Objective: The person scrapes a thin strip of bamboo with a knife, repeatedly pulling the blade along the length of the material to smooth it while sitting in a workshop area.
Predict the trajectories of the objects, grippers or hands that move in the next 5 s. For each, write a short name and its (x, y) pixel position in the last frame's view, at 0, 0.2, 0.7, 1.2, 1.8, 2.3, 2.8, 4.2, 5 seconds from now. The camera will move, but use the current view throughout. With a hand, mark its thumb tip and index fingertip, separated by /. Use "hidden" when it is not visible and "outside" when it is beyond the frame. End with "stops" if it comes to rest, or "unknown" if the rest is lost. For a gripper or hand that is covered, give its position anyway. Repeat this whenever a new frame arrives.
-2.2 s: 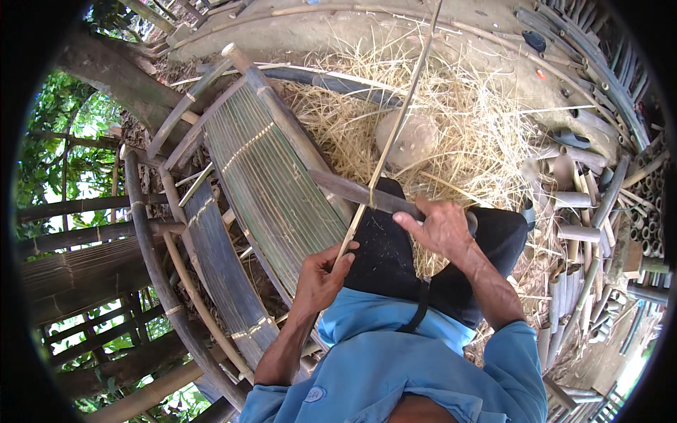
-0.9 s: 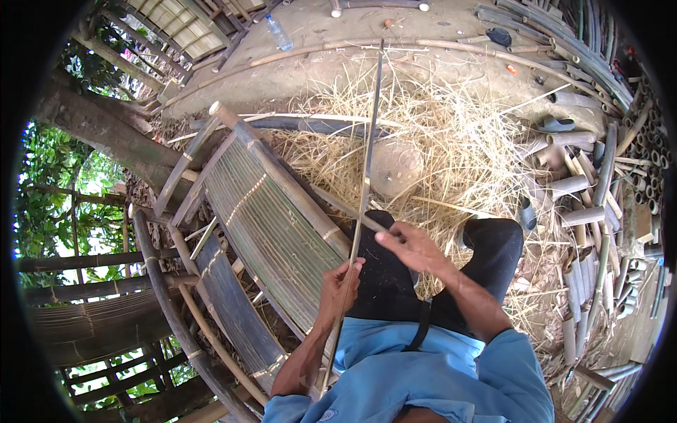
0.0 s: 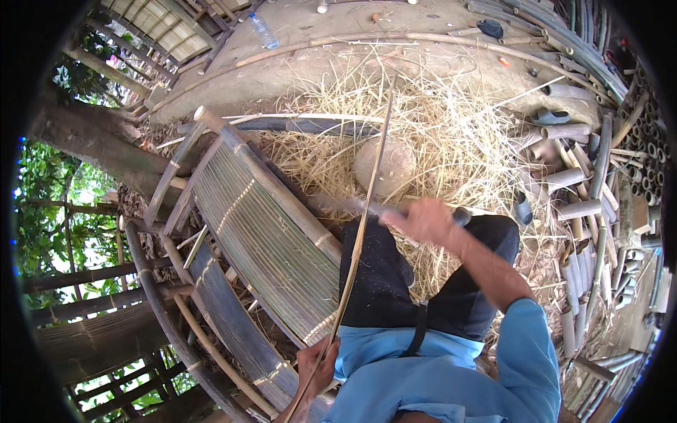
left hand: (337, 344)/(339, 343) (336, 368)/(336, 365) (314, 375)/(316, 373) (352, 295)/(359, 290) (344, 316)/(348, 312) (338, 344)/(338, 339) (334, 361)/(339, 357) (328, 353)/(339, 350) (335, 334)/(346, 332)
right hand: (387, 222)/(412, 221) (424, 170)/(433, 163) (459, 128)/(479, 143) (383, 271)/(402, 264) (393, 246)/(412, 239) (399, 232)/(416, 224) (433, 159)/(447, 166) (394, 182)/(415, 183) (381, 254)/(405, 239)

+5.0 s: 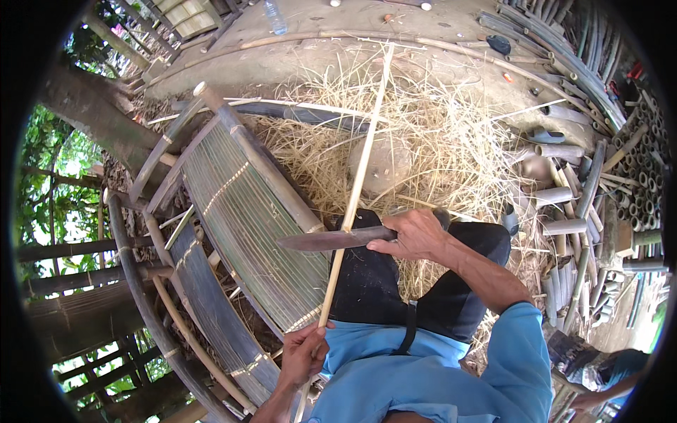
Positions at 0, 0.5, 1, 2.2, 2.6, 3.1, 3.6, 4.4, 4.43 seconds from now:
left hand: (323, 328)/(334, 327) (309, 349)/(320, 352) (310, 362)/(305, 349) (129, 359)/(162, 313) (104, 331)/(156, 290) (207, 190)/(253, 195) unknown
right hand: (374, 249)/(397, 236) (408, 156)/(423, 170) (409, 153)/(406, 165) (389, 239)/(395, 220) (411, 247)/(412, 226) (409, 197)/(416, 182) (385, 197)/(395, 189) (391, 207)/(399, 200) (390, 208)/(398, 201)

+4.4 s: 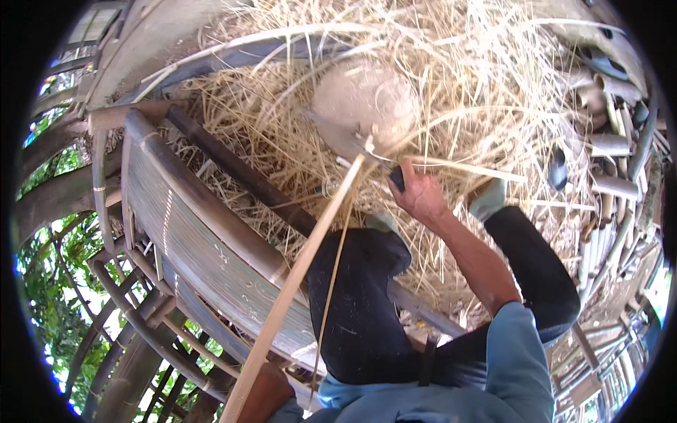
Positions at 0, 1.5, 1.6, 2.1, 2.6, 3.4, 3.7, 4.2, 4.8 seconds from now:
right hand: (392, 178)/(404, 164) (397, 171)/(407, 159) (402, 167)/(412, 153) (362, 370)/(379, 348) outside (424, 215)/(437, 203) (374, 284)/(391, 266) (385, 216)/(398, 207) (395, 189)/(404, 175)

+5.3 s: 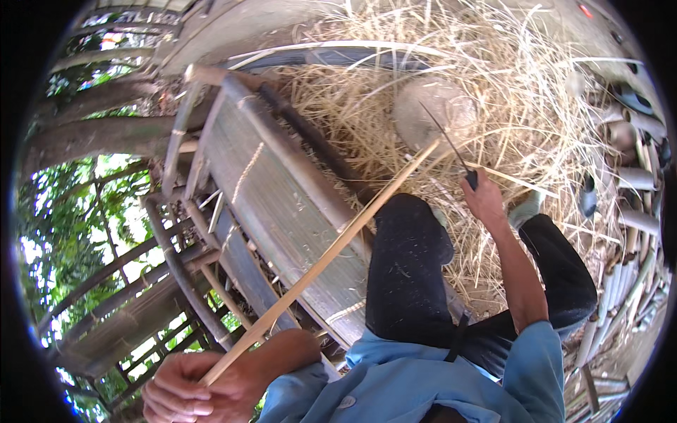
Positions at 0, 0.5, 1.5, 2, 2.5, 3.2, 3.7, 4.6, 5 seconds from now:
left hand: outside outside outside (171, 422)/(176, 417) (163, 408)/(178, 399) (151, 398)/(178, 391) (191, 418)/(198, 411) (321, 327)/(308, 329) (340, 323)/(335, 324)
right hand: (462, 181)/(473, 174) (378, 352)/(392, 326) (447, 187)/(456, 179) (447, 174)/(455, 166) (449, 182)/(456, 170) (468, 171)/(476, 161) (480, 139)/(492, 134) (436, 200)/(450, 198) (433, 202)/(446, 201)

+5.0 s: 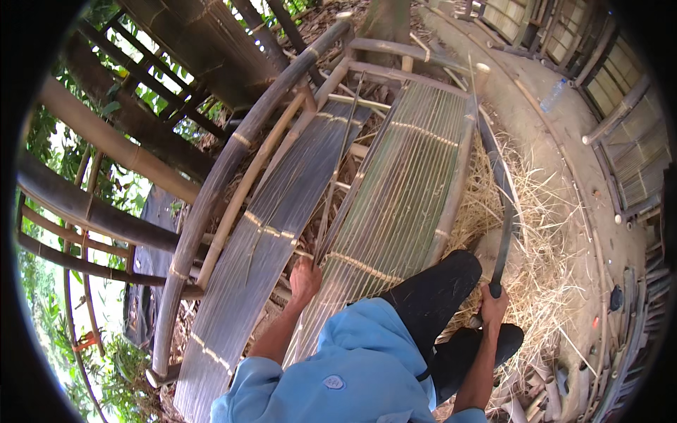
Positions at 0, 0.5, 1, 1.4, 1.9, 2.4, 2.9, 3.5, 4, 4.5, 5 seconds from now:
left hand: (315, 267)/(309, 262) (314, 276)/(312, 267) (325, 277)/(324, 266) (325, 253)/(323, 250) (309, 291)/(292, 270) (283, 350)/(274, 350) (286, 349)/(279, 354) (293, 342)/(284, 347) (292, 341)/(286, 338) (306, 298)/(298, 281) (327, 243)/(324, 252)
right hand: (484, 283)/(486, 290) (479, 286)/(482, 292) (481, 280)/(484, 287) (480, 269)/(484, 276) (438, 242)/(448, 236) (380, 254)/(379, 237) (322, 236)/(321, 236) (322, 241)/(321, 238) (398, 252)/(398, 232) (415, 271)/(413, 252) (473, 281)/(489, 269)

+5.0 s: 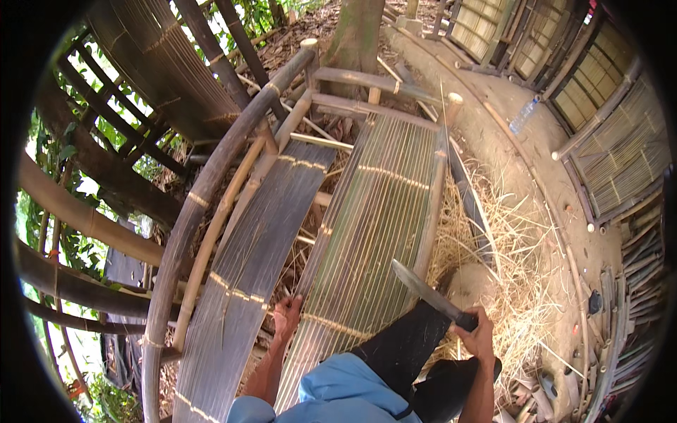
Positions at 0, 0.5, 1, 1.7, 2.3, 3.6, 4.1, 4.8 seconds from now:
left hand: (300, 298)/(297, 305) (304, 290)/(301, 299) (321, 282)/(311, 287) (315, 281)/(308, 292) (314, 280)/(302, 286) (314, 280)/(309, 275) (315, 258)/(310, 256) (264, 300)/(257, 291)
right hand: (450, 329)/(466, 315) (438, 330)/(452, 315) (444, 313)/(452, 303) (434, 329)/(446, 318) (433, 338)/(445, 331) (434, 348)/(448, 344) (450, 315)/(458, 316) (456, 299)/(462, 298)

